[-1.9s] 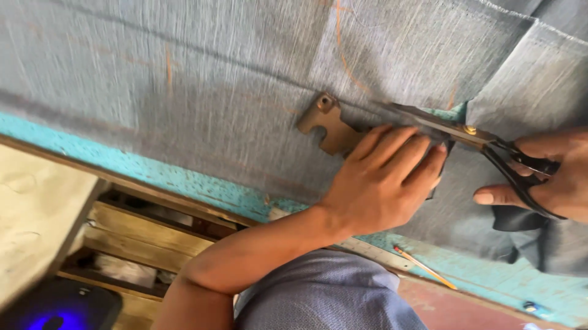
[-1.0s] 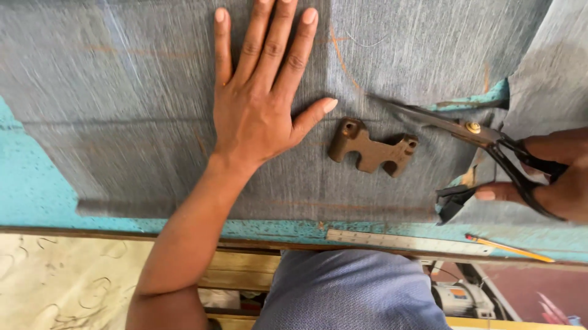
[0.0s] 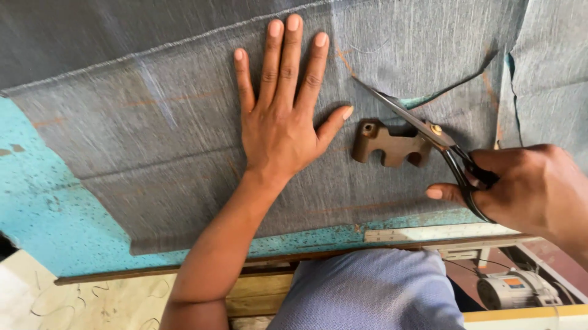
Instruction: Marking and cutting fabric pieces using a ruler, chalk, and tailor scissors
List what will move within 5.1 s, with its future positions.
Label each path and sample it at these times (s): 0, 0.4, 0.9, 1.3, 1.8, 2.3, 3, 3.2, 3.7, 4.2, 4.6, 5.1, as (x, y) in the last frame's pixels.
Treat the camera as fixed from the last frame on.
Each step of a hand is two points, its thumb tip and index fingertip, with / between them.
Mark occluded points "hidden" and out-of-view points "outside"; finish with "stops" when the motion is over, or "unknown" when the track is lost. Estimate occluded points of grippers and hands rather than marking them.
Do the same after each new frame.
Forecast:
black-handled tailor scissors: (435, 134) (423, 136) (405, 132) (398, 128) (392, 123) (389, 120) (397, 141) (405, 159) (398, 165) (396, 152) (400, 147) (401, 139)
left hand: (356, 104)/(322, 40) (356, 104)/(323, 37) (360, 104)/(328, 34) (362, 103)/(330, 34) (363, 104)/(330, 33) (364, 104)/(327, 31) (370, 110)/(352, 37) (369, 110)/(359, 41) (360, 108)/(352, 47) stops
right hand: (433, 194)/(487, 194) (416, 201)/(472, 203) (392, 195)/(447, 200) (382, 188)/(431, 189) (374, 184)/(422, 185) (372, 181)/(402, 161) (370, 194)/(428, 214) (382, 193)/(402, 228) (376, 186)/(388, 215) (380, 192)/(396, 227) (378, 187)/(405, 225) (377, 177)/(408, 219)

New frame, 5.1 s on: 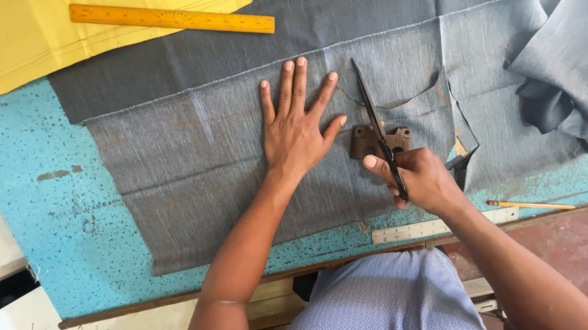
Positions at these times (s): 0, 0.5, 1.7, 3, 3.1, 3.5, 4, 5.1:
black-handled tailor scissors: (378, 128) (376, 115) (412, 61) (396, 48) (394, 48) (390, 48) (385, 47) (426, 46)
left hand: (345, 116)/(334, 72) (346, 117)/(336, 73) (367, 114)/(340, 79) (389, 109)/(357, 86) (390, 110)/(358, 87) (390, 110)/(357, 87) (391, 110)/(358, 85) (380, 84)/(345, 64)
right hand: (366, 159)/(396, 191) (363, 145)/(397, 174) (457, 77)/(490, 48) (443, 62)/(468, 14) (440, 62)/(466, 10) (437, 62)/(462, 8) (430, 63)/(460, 30) (479, 53)/(512, 40)

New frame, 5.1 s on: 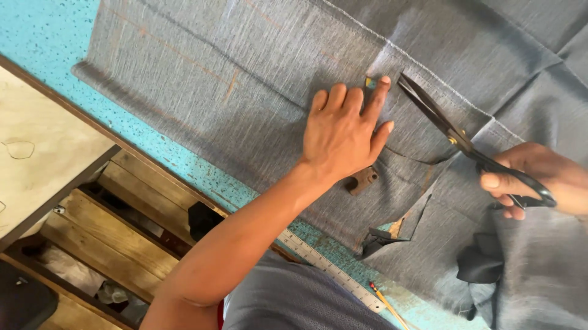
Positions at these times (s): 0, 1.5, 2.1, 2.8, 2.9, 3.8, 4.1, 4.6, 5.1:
black-handled tailor scissors: (456, 138) (447, 91) (432, 80) (400, 70) (392, 66) (357, 61) (351, 54) (349, 52) (326, 41)
left hand: (391, 124)/(384, 79) (390, 131)/(386, 81) (389, 132)/(383, 82) (388, 135)/(382, 85) (387, 134)/(382, 85) (283, 117)/(270, 72) outside outside outside
right hand: (480, 183)/(509, 199) (464, 136)/(512, 140) (445, 125)/(506, 120) (413, 118)/(467, 116) (406, 112)/(457, 113) (365, 105)/(403, 114) (360, 102)/(400, 108) (352, 99)/(385, 107) (332, 86)/(375, 78)

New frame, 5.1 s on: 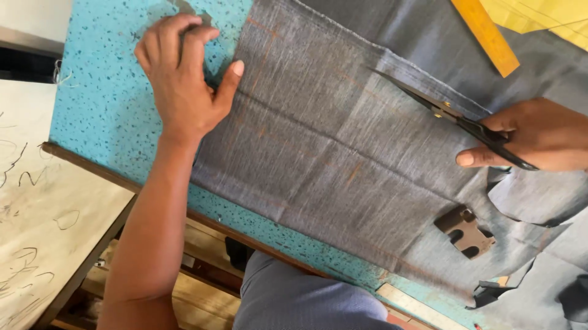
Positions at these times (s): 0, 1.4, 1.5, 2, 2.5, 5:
black-handled tailor scissors: (444, 110) (404, 79) (397, 76) (372, 55) (359, 43) outside
large crumpled grey fabric length: (560, 275) (560, 275) (560, 275) hidden hidden (523, 235)
left hand: (238, 61)/(215, 34) (228, 51)/(223, 20) (228, 51)/(226, 22) (228, 48)/(231, 17) (228, 45)/(231, 13) (543, 184)/(547, 177)
right hand: (461, 158)/(511, 151) (422, 132)/(463, 129) (414, 128)/(459, 125) (387, 110)/(443, 106) (372, 98)/(426, 95) outside

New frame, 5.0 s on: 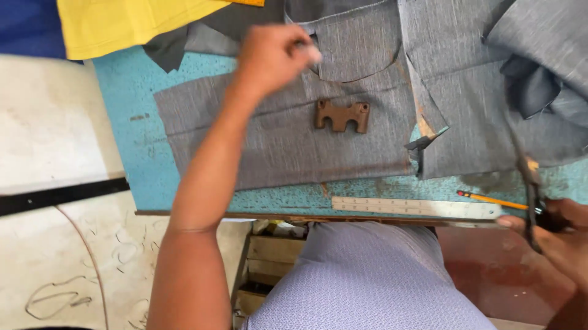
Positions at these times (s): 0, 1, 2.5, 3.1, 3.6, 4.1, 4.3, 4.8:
black-handled tailor scissors: (527, 170) (493, 79) (481, 59) (513, 59) (489, 70) (458, 83) stops
brown notched metal weight: (342, 115) (342, 115) (342, 115) (342, 115) (342, 115) (325, 117) (323, 122) (300, 173)
yellow-orange ruler: (246, 2) (246, 2) (246, 2) outside (206, 35) (204, 78) (203, 96) (187, 155)
orange tailor's chalk: hidden hidden outside hidden hidden hidden (130, 122) (133, 183)
large crumpled grey fabric length: (514, 78) (524, 25) (504, 24) stops
left hand: (309, 48)/(307, 43) (307, 13)/(304, 22) (218, 79)/(211, 64) (171, 21)/(176, 5) unknown
right hand: (505, 228)/(516, 221) (470, 135)/(524, 139) (468, 115)/(496, 108) (484, 119)/(534, 90) unknown

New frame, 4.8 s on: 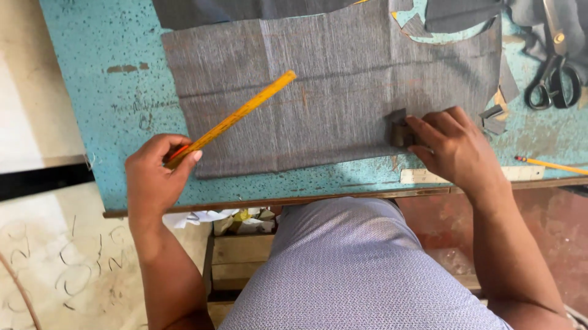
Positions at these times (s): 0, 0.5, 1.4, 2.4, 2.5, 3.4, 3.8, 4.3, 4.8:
brown notched metal weight: (409, 135) (439, 140) (431, 151) stops
yellow-orange ruler: (233, 117) (364, 155) (331, 129) (316, 105) (314, 104) (313, 101) (313, 101) hidden hidden
orange tailor's chalk: (180, 151) (307, 168) (345, 179) (419, 133) (421, 129) (402, 4) (392, 14) (373, 60) hidden
grey chalk-marked fabric panel: (331, 90) (331, 90) (331, 90) (331, 90) (331, 90) (331, 90) (330, 96) (328, 122) (323, 115)
left hand: (196, 153)/(188, 147) (312, 172)/(310, 162) (350, 175)/(337, 170) (319, 104)/(279, 104) (320, 103)/(278, 104) (321, 99)/(278, 101) (320, 100)/(279, 102) (305, 108)/(289, 100) (299, 111)/(294, 114)
right hand: (415, 146)/(410, 119) (409, 158)/(421, 116) (360, 190)/(349, 164) (416, 138)/(412, 128) (418, 134)/(414, 124) (383, 17)/outside (381, 17)/(377, 10) (380, 57)/(354, 55) (290, 83)/(286, 85)

